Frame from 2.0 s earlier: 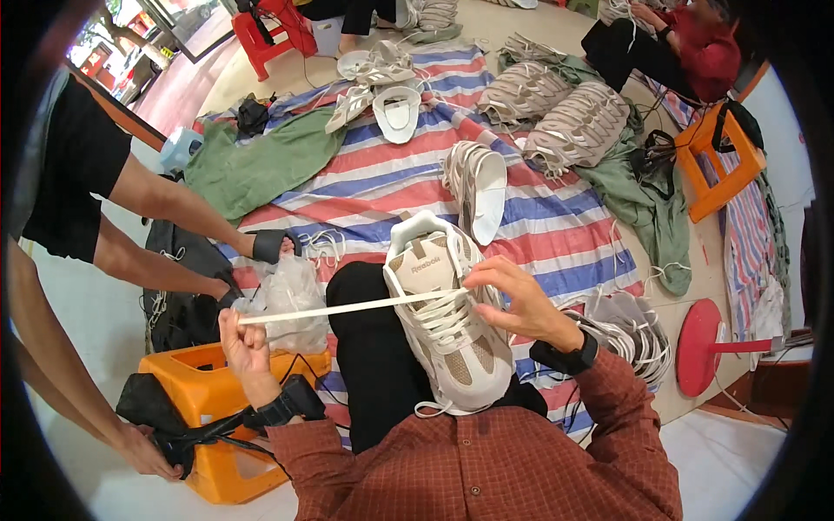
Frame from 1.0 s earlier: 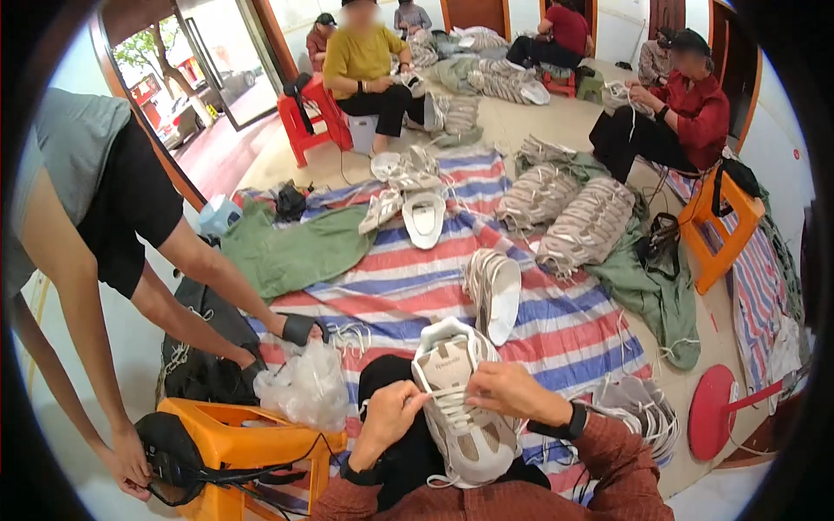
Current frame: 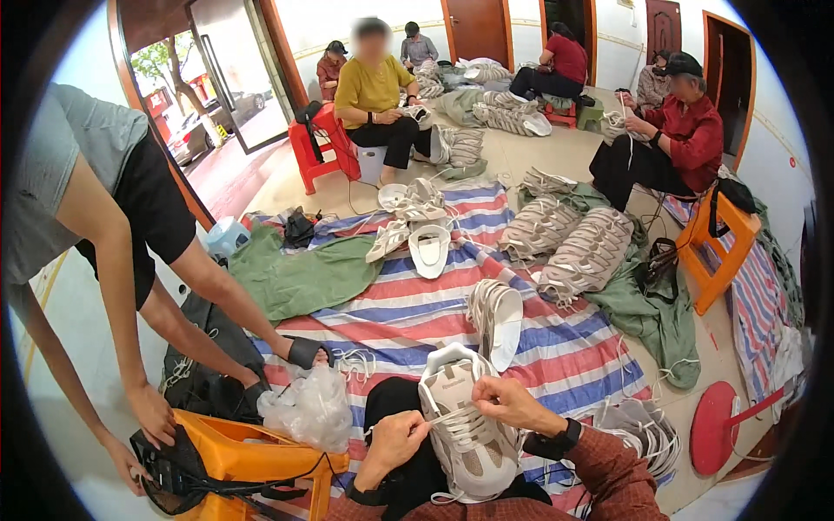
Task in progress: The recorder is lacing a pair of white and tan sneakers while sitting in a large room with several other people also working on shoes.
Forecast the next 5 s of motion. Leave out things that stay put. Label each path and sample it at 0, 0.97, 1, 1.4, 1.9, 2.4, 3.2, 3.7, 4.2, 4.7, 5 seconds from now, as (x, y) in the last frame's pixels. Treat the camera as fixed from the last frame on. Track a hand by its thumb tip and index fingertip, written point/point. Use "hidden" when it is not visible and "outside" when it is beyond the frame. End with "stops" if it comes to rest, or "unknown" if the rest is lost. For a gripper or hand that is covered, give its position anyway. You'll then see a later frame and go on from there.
white shoelace: (453, 417) (457, 415) (457, 416) (457, 423) (453, 427) (463, 436) (516, 407) (520, 407) (471, 415) (467, 418) (472, 428)
left hand: (430, 424)/(421, 428) (434, 432)/(424, 433) (433, 432)/(424, 432) (427, 434)/(419, 433) (429, 452)/(420, 456) (434, 458)/(438, 456) (463, 419)/(467, 409) (462, 456)/(459, 460) (219, 353)/(232, 360) (195, 343)/(201, 331) (164, 265)/(176, 246)
right hand: (477, 404)/(478, 398) (476, 415)/(471, 409) (476, 415)/(472, 409) (475, 417)/(469, 412) (467, 420)/(460, 410) (490, 442)/(482, 440) (635, 368)/(621, 382) (652, 317)/(641, 322) (671, 340)/(668, 340) (697, 351)/(693, 347) (734, 284)/(728, 276)

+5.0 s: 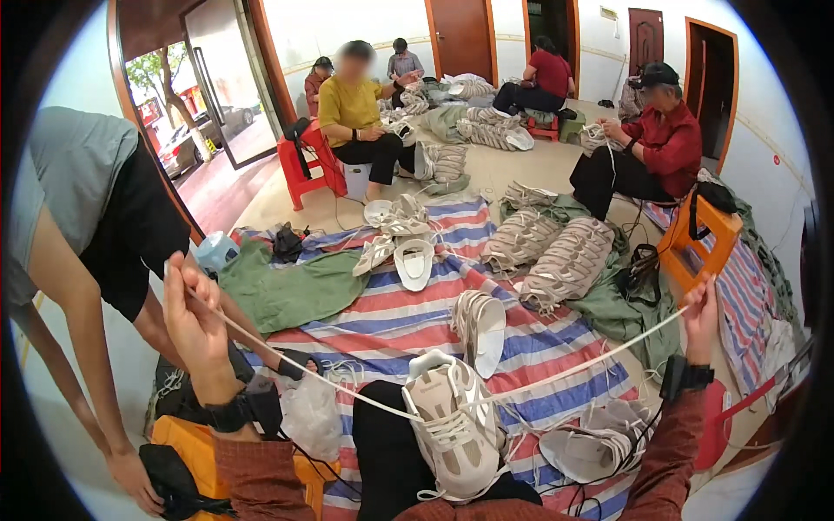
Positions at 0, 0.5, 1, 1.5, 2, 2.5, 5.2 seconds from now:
white shoelace: (451, 418) (448, 456) (430, 470) (421, 473) (420, 458) (413, 454) (472, 392)
left hand: (168, 272)/(179, 255) (193, 262)/(233, 234) (332, 317)/(364, 302) (340, 321)/(360, 308) (375, 326)/(395, 315) (382, 325)/(395, 315) (463, 398)/(464, 397)
right hand: (711, 281)/(704, 274) (707, 205)/(680, 180) (481, 297)/(446, 295) (396, 307)/(375, 293) (404, 285)/(382, 272) (394, 279)/(381, 280) unknown

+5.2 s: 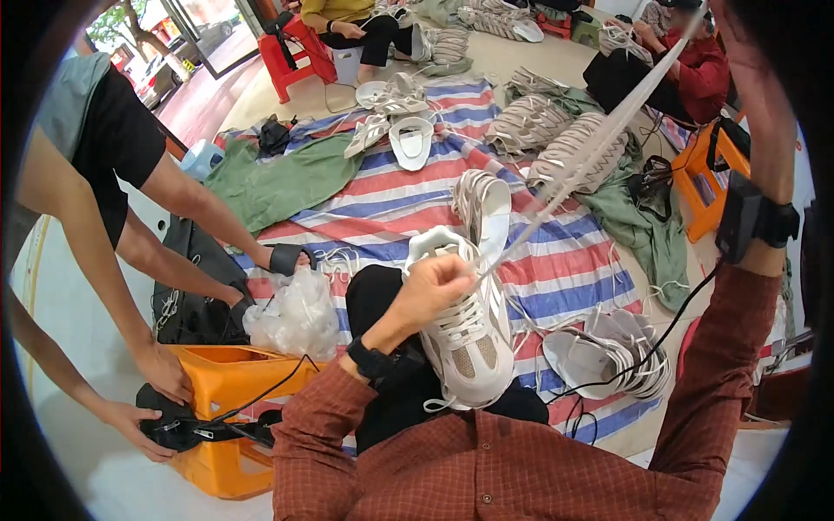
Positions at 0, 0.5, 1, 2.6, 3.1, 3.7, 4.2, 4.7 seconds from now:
white shoelace: (485, 277) (461, 295) (448, 303) stops
left hand: (473, 285)/(474, 284) (379, 252)/(373, 285) (305, 294)/(316, 311) (399, 310)/(389, 313) (437, 330)/(435, 294) (437, 329)/(430, 299) (443, 337)/(441, 329) (446, 335)/(439, 329)

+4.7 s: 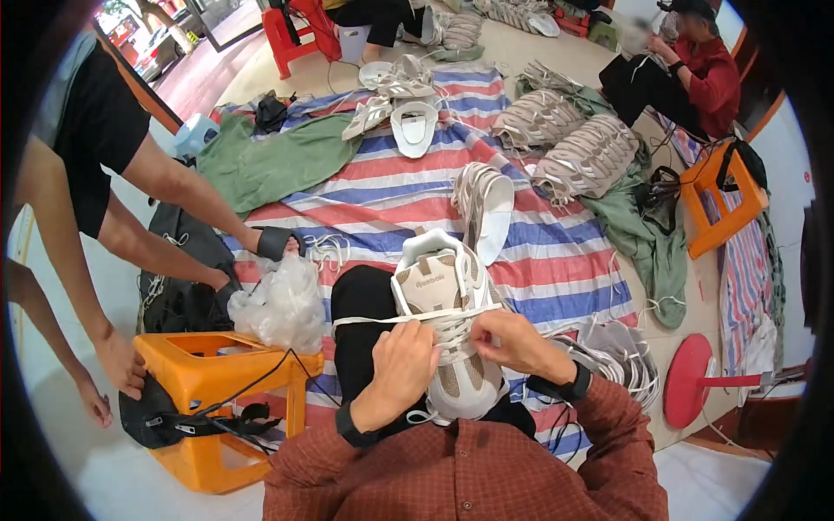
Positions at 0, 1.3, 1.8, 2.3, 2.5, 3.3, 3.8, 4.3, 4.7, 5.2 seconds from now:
left hand: (436, 348)/(429, 341) (430, 342)/(425, 334) (435, 341)/(424, 336) (432, 342)/(419, 341) (425, 338)/(418, 336) (434, 327)/(427, 322) (438, 325)/(430, 318) (439, 324)/(430, 316) (433, 333)/(426, 323) (429, 333)/(421, 326)
right hand: (475, 345)/(478, 336) (464, 330)/(467, 321) (461, 342)/(469, 330) (464, 339)/(473, 329) (467, 330)/(472, 330) (489, 304)/(488, 299) (493, 301)/(490, 295) (496, 287)/(492, 283) (477, 280)/(475, 272) (471, 321)/(468, 314)

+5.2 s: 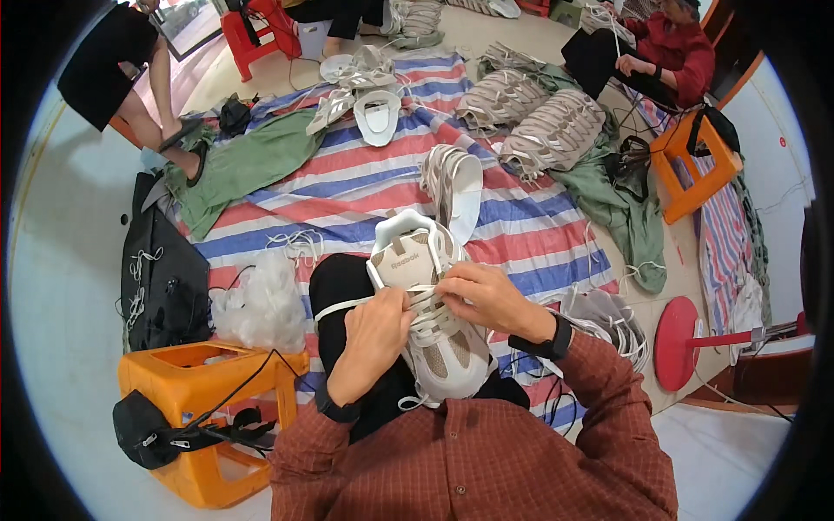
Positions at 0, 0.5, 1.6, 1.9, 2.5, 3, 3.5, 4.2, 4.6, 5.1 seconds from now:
white shoelace: (424, 297) (423, 298) (422, 297) (423, 298) (423, 293) (439, 298) (423, 304) (394, 318) (438, 308) (435, 306)
left hand: (410, 314)/(401, 308) (413, 310)/(406, 308) (389, 305)/(380, 308) (377, 297)/(371, 289) (357, 299)/(353, 299) (424, 317)/(427, 290) (440, 365)/(436, 358) (359, 407)/(358, 391) (129, 283)/(134, 273) (101, 310)/(97, 300)
right hand: (451, 298)/(447, 291) (445, 293)/(444, 289) (462, 290)/(458, 281) (468, 276)/(465, 268) (481, 262)/(483, 257) (469, 313)/(464, 309) (424, 286)/(418, 274) (414, 311)/(400, 291) (604, 208)/(597, 198) (666, 279)/(662, 272)

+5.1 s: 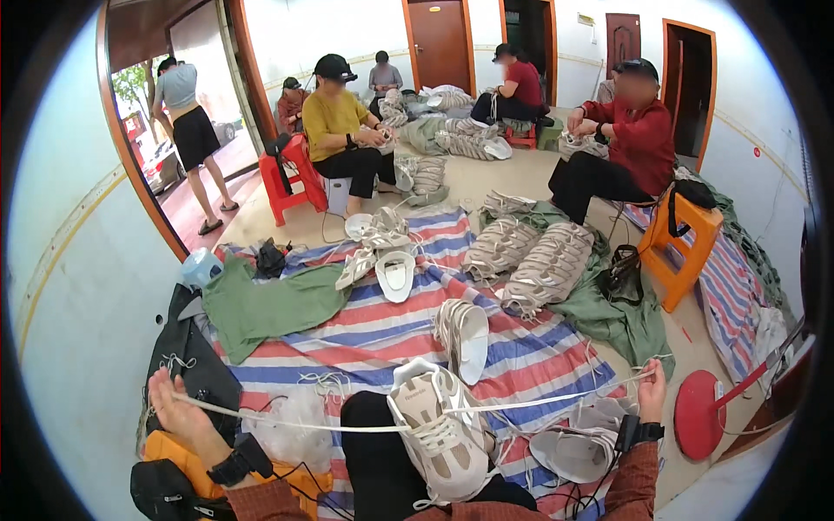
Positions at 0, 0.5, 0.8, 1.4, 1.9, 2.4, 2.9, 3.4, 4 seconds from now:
white shoelace: (437, 422) (433, 427) (433, 427) (432, 429) (432, 429) (430, 435) (422, 433) (429, 426) (432, 424)
left hand: (157, 386)/(153, 377) (275, 372)/(280, 367) (401, 382)/(400, 376) (413, 386)/(416, 379) (414, 390)/(416, 381) (412, 391)/(412, 382) (407, 384)/(412, 380) (335, 358)/(332, 351) (426, 414)/(429, 411)
right hand: (658, 365)/(654, 361) (640, 370)/(644, 356) (495, 397)/(496, 399) (442, 409)/(443, 405) (440, 411)/(437, 410) (427, 426)/(424, 420) (417, 428)/(411, 421) (436, 389)/(432, 385) (437, 384)/(426, 388)

